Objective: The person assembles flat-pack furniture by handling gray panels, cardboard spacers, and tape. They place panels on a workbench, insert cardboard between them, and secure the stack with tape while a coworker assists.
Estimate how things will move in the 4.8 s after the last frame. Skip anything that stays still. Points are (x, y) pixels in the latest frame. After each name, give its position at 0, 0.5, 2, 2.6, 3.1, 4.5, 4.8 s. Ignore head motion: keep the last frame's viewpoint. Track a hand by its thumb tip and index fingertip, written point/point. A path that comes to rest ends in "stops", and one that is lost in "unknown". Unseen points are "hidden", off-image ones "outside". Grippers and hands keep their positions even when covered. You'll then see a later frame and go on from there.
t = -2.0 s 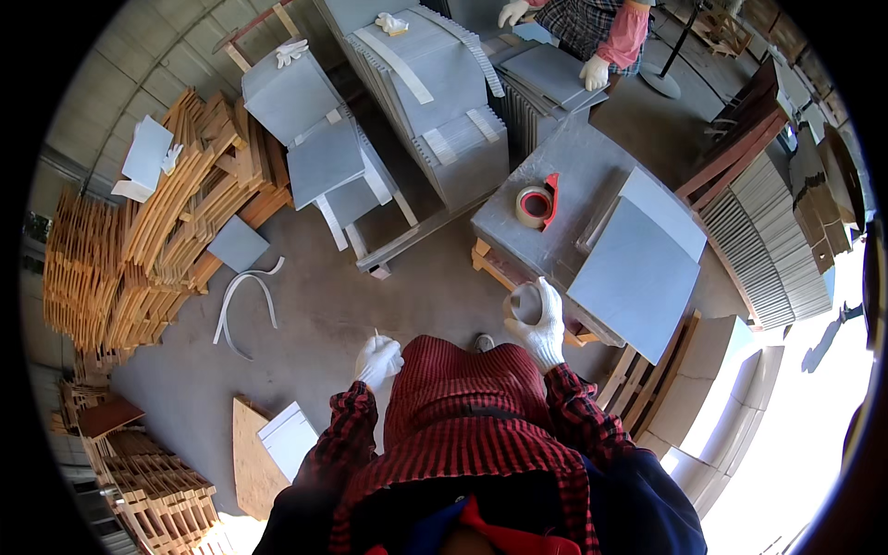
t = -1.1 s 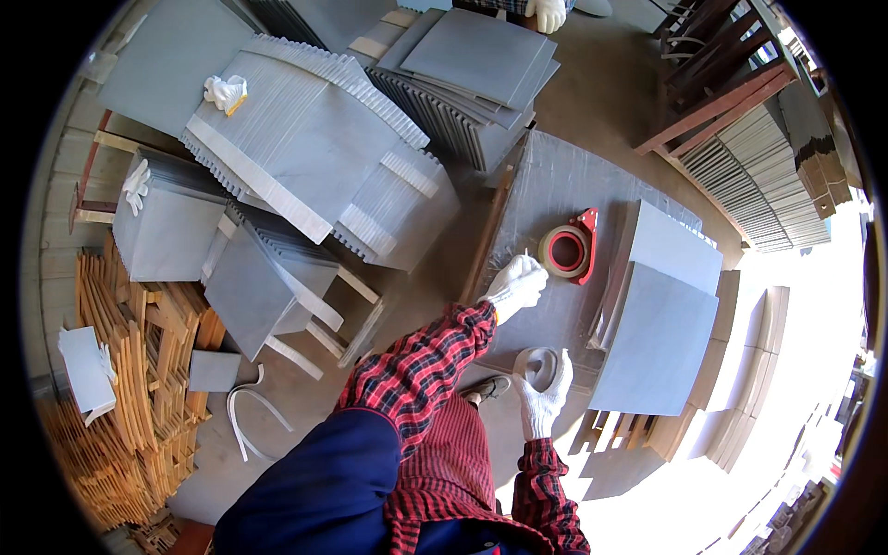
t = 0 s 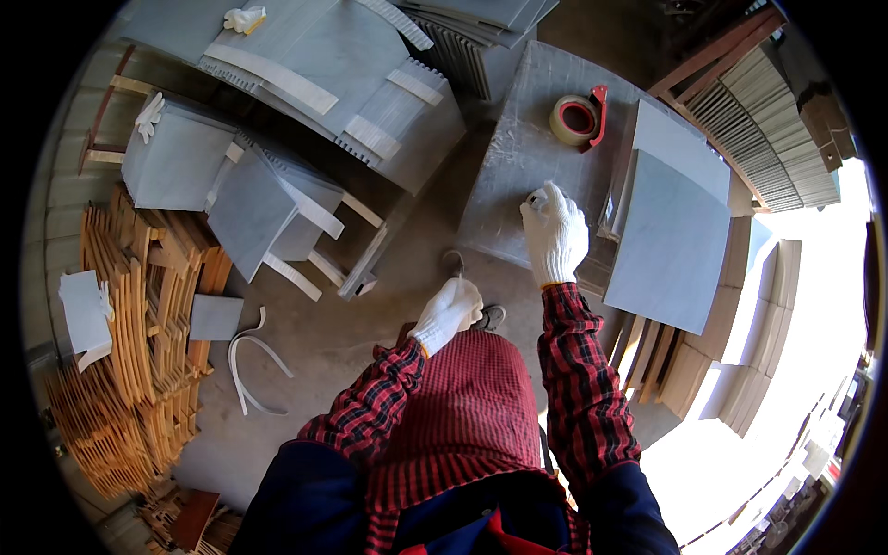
small white squeeze bottle: (459, 282) (462, 295) (477, 293) (479, 279) (489, 261) stops
thin metal scraper blade: hidden hidden (556, 274) (530, 300) (507, 271) (498, 258) (498, 259)
left hand: (475, 298)/(471, 294) (478, 309)/(473, 309) (490, 312)/(487, 299) (484, 288)/(485, 286) (493, 263)/(496, 265) stops
right hand: (530, 208)/(547, 188) (548, 209)/(557, 194) (566, 280)/(571, 276) (525, 309)/(527, 308) (505, 273)/(509, 267) (501, 263)/(504, 262) (501, 265)/(504, 264)

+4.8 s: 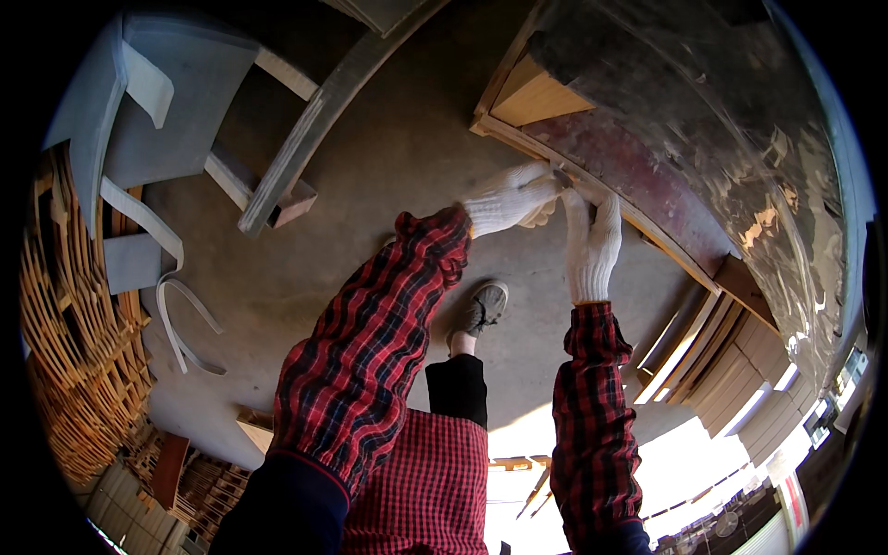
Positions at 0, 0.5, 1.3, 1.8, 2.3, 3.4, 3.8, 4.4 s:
thin metal scraper blade: (565, 180) (560, 176) (562, 168) (627, 281) (697, 426) hidden hidden hidden
left hand: (560, 184)/(559, 192) (558, 183)/(558, 191) (545, 189)/(547, 191) (522, 284)/(535, 239) (607, 303)/(667, 149) unknown
right hand: (572, 195)/(577, 194) (568, 193)/(570, 195) (569, 185)/(572, 194) (635, 298)/(610, 304) (701, 465)/(674, 441) unknown

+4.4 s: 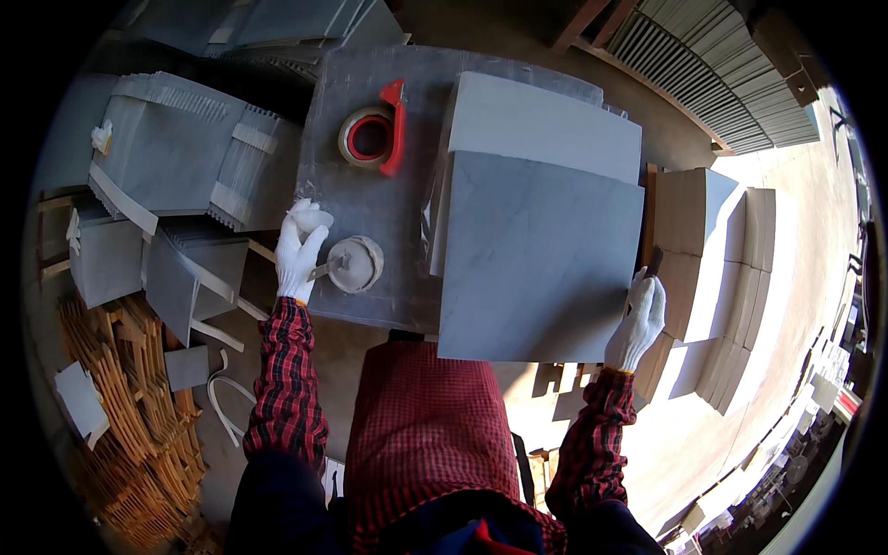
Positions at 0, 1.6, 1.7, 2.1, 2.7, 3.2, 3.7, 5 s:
small white squeeze bottle: (308, 216) (420, 312) (421, 315) (398, 335) (382, 318) (395, 307) (396, 306) (302, 270)
thin metal scraper blade: (653, 262) (636, 261) (637, 262) (621, 271) (617, 239) (617, 220) (575, 211) (395, 252)
square blue-gray panel: (541, 258) (527, 270) (529, 272) (522, 281) (512, 273) (514, 264) (510, 256) (510, 256)
left hand: (323, 230)/(309, 201) (445, 331)/(426, 301) (444, 334)/(425, 305) (426, 336)/(410, 317) (412, 321)/(398, 305) (426, 314)/(412, 299) (428, 313)/(413, 298) (328, 257)/(314, 244)
right hand: (650, 282)/(642, 274) (646, 267)/(635, 260) (645, 270)/(634, 262) (630, 277)/(621, 270) (619, 262)/(613, 257) (622, 240)/(617, 238) (582, 227)/(570, 231) (403, 250)/(401, 243)

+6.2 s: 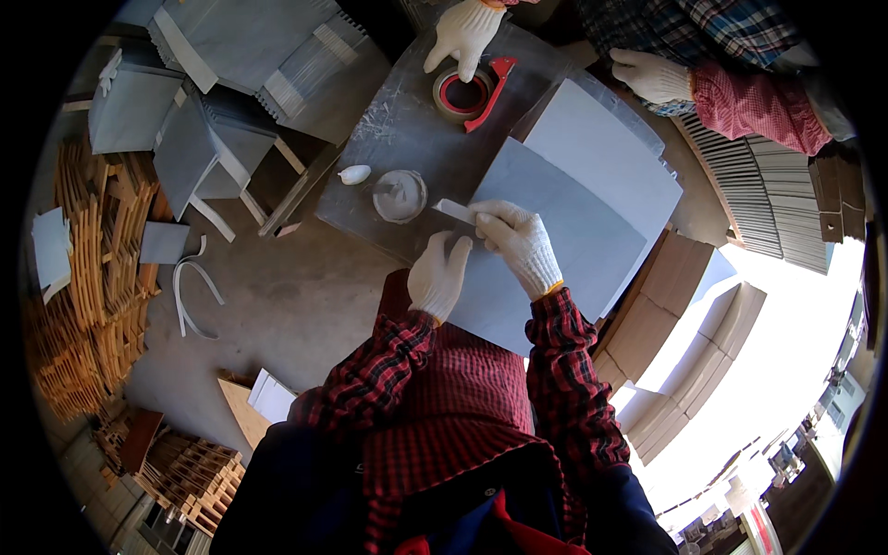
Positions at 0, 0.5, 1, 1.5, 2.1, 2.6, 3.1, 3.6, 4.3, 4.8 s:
thin metal scraper blade: (455, 211) (559, 214) (584, 204) (508, 211) (464, 200) (430, 192) (430, 192) hidden hidden hidden
square blue-gray panel: (548, 243) (536, 250) (531, 250) (528, 258) (546, 241) (536, 258) (534, 273) (444, 304) (223, 280) (194, 220)
left hand: (466, 242)/(450, 235) (460, 236)/(446, 230) (463, 233)/(450, 232) (465, 232)/(449, 239) (462, 238)/(455, 234) (477, 226)/(457, 240) (469, 272)/(458, 271) (354, 325)/(359, 313) (203, 325)/(220, 322) (179, 268)/(195, 267)
right hand: (486, 218)/(475, 212) (582, 225)/(568, 219) (604, 216)/(592, 210) (535, 217)/(523, 214) (426, 189)/(424, 180) (618, 311)/(627, 304) (603, 332)/(590, 314) (536, 375)/(542, 349) (280, 258)/(289, 256) (221, 179)/(240, 189)

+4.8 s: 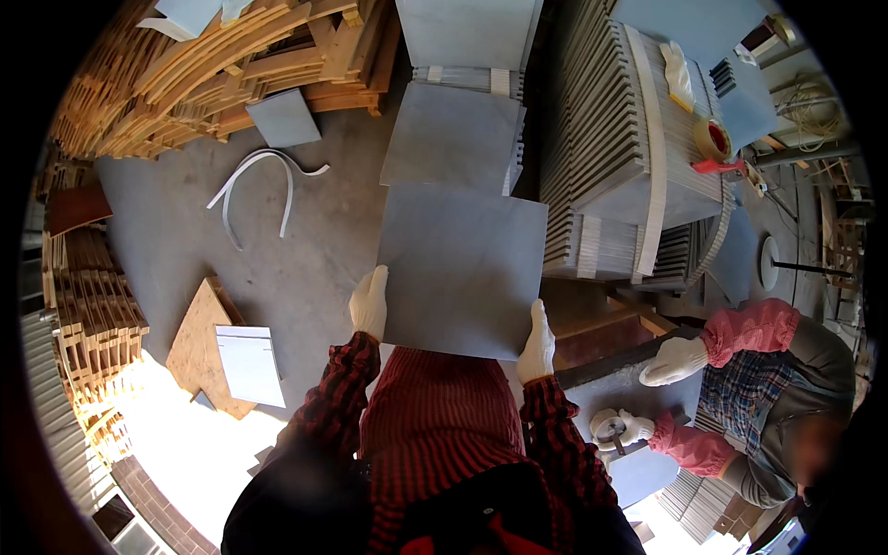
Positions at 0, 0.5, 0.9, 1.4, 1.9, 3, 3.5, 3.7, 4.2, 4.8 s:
square blue-gray panel: (459, 271) (465, 168) (468, 147) (465, 144) (465, 144) (465, 144) (465, 144) (465, 144) (465, 144) hidden
stack of light gray panels: (641, 477) (641, 477) (641, 477) (641, 477) (641, 477) (641, 477) (648, 465) (653, 470) (683, 481) (691, 487)
left hand: (378, 270)/(383, 276) (398, 158)/(400, 171) (412, 128)/(406, 137) (409, 111)/(398, 99) (495, 297)/(492, 288) (599, 458)/(608, 424) (599, 460)/(604, 424) (598, 460)/(605, 424) (619, 444)/(634, 428) (661, 468)/(664, 494)
right hand: (541, 301)/(521, 301) (533, 203)/(519, 216) (518, 191)/(506, 200) (489, 189)/(501, 201) (483, 386)/(478, 385) (586, 504)/(572, 494) (616, 490)/(606, 477) (625, 500)/(616, 489) (647, 492)/(657, 509) (625, 523)/(635, 500)

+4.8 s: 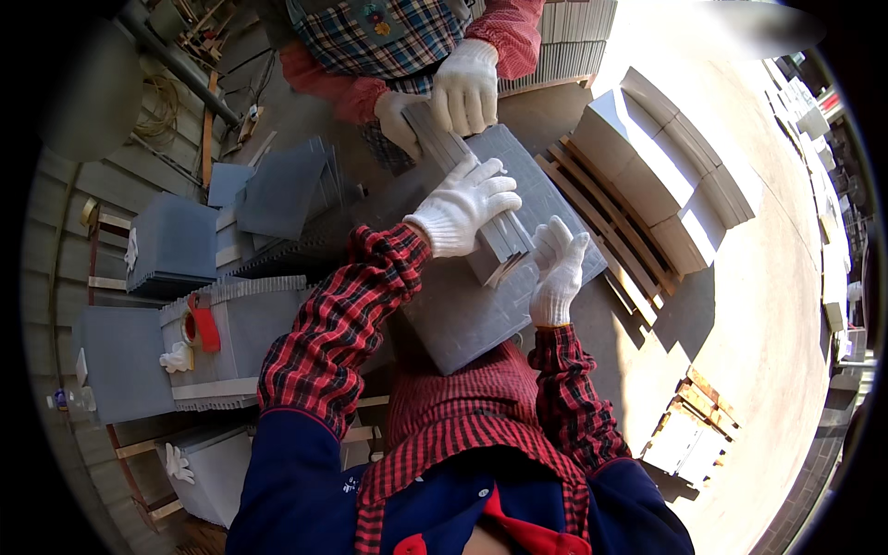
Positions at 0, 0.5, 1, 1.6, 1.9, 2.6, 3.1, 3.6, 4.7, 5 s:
stack of light gray panels: (472, 194) (485, 232) (479, 261) stops
flat white cardboard sheet: (563, 541) (563, 541) (563, 541) (563, 541) (563, 541) (563, 541) (567, 539) (571, 548) outside (577, 545)
left hand: (481, 230)/(517, 203) (462, 247)/(499, 188) (478, 214)/(483, 186) (595, 487)/(595, 471) (610, 522)/(609, 508) (600, 525)/(598, 519) (583, 512)/(591, 501) (590, 522)/(589, 517) outside (603, 545)/(602, 531)
right hand: (582, 237)/(551, 222) (524, 222)/(508, 218) (518, 479)/(515, 478) (546, 542)/(536, 537) outside/(514, 549) outside/(575, 549) (561, 554)/(560, 546) outside outside outside

